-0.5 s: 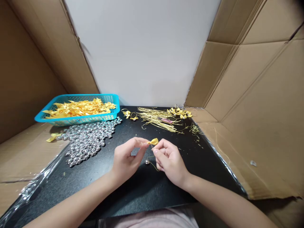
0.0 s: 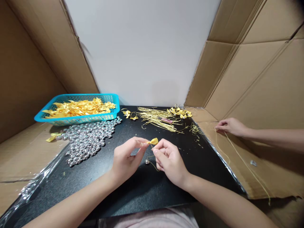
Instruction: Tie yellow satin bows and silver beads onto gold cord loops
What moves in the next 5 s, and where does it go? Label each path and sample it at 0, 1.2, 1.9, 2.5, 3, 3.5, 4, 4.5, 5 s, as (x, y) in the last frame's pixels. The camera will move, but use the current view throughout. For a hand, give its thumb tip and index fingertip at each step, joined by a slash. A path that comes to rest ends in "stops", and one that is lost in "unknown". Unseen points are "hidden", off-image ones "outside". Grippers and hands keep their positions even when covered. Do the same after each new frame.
silver bead: (147, 162) (147, 162) (148, 162) (147, 162) (154, 165) (154, 166) (152, 149) (153, 149) (150, 140)
thin gold cord with needle: (154, 166) (154, 166) (153, 165) (154, 164) (157, 158) (154, 149) (155, 116) (157, 109) (151, 118)
left hand: (145, 147)/(146, 150) (145, 149)/(148, 155) (146, 156)/(152, 157) (147, 152)/(149, 157) (148, 149)/(148, 154) (148, 147)/(149, 152) (148, 146)/(148, 152) (149, 147)/(149, 151) (146, 140)/(147, 142)
right hand: (153, 148)/(157, 153) (152, 150)/(156, 155) (152, 149)/(154, 155) (151, 149)/(152, 156) (151, 147)/(152, 146) (151, 127)/(154, 127) (145, 67)/(149, 75) (160, 63)/(163, 66) (156, 57)/(160, 62)

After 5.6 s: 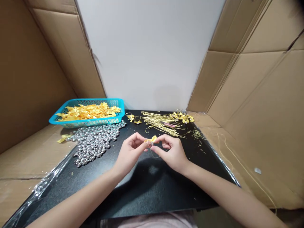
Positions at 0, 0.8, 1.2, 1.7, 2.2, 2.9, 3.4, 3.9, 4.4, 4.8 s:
yellow satin bow: (152, 140) (153, 142) (152, 145) (158, 155) (159, 157) (153, 158) (154, 172) (159, 175) (163, 175) (159, 177)
silver bead: (151, 144) (153, 146) (152, 148) (154, 153) (156, 159) hidden hidden hidden hidden (160, 180)
thin gold cord with needle: (153, 155) (155, 165) (173, 141) (163, 118) (163, 125) (167, 123) (156, 141) (153, 145) (154, 143) (156, 149)
left hand: (152, 142)/(146, 144) (155, 148)/(150, 142) (154, 150)/(153, 146) (157, 156)/(156, 155) (159, 158)/(158, 158) (152, 160)/(153, 161) (150, 174)/(148, 180) (153, 180)/(156, 185) (164, 179)/(163, 180) (142, 146)/(142, 148)
right hand: (152, 149)/(155, 146) (153, 149)/(154, 149) (193, 101)/(194, 103) (168, 77)/(166, 76) (167, 92)/(167, 89) (178, 84)/(179, 81) (159, 106)/(158, 107) (150, 117)/(152, 117) (158, 125)/(158, 124) (163, 132)/(163, 129)

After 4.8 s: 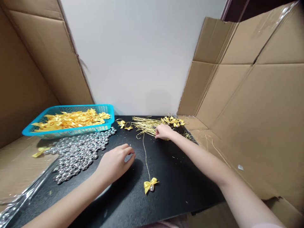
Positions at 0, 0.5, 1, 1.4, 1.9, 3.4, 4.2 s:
gold wire tie: hidden hidden (150, 146) (147, 161) (141, 153) (145, 155) (144, 151)
left hand: (133, 154)/(133, 156) (144, 139)/(147, 136) (150, 145)/(145, 151) (146, 163)/(143, 166) (143, 156)/(137, 163) (142, 161)/(138, 163) (138, 152)/(138, 153)
right hand: (155, 137)/(155, 134) (152, 136)/(153, 135) (152, 146)/(153, 147) (151, 160)/(152, 162) (151, 150)/(150, 148) (151, 152)/(151, 157) (151, 152)/(150, 154)

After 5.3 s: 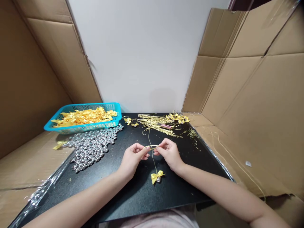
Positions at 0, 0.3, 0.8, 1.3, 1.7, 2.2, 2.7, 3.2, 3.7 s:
gold wire tie: (152, 146) (153, 146) (153, 146) (152, 147) (149, 149) (149, 151) (149, 151) (150, 152) (151, 156)
right hand: (154, 148)/(161, 148) (154, 147)/(161, 148) (155, 147)/(161, 148) (153, 149)/(158, 147) (151, 148)/(152, 149) (151, 150)/(151, 149) (152, 148)/(152, 147) (151, 149)/(150, 149) (152, 150)/(149, 151)

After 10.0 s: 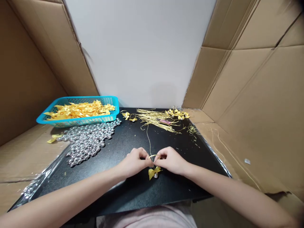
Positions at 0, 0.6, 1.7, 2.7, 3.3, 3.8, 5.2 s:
yellow satin bow: (154, 172) (155, 172) (152, 147) (151, 145) (151, 145) (151, 146) (150, 148)
thin gold cord with needle: (150, 144) (150, 144) (148, 133) stops
gold wire tie: (153, 156) (156, 167) (154, 155) (154, 156) (155, 157) (154, 156) (153, 148)
left hand: (153, 163)/(149, 169) (152, 174)/(150, 174) (152, 147)/(153, 149) (153, 148)/(150, 149) (154, 150)/(150, 150) (152, 149)/(149, 151) (150, 151)/(148, 155)
right hand: (155, 164)/(154, 167) (159, 172)/(159, 175) (156, 146)/(155, 149) (155, 147)/(155, 150) stops

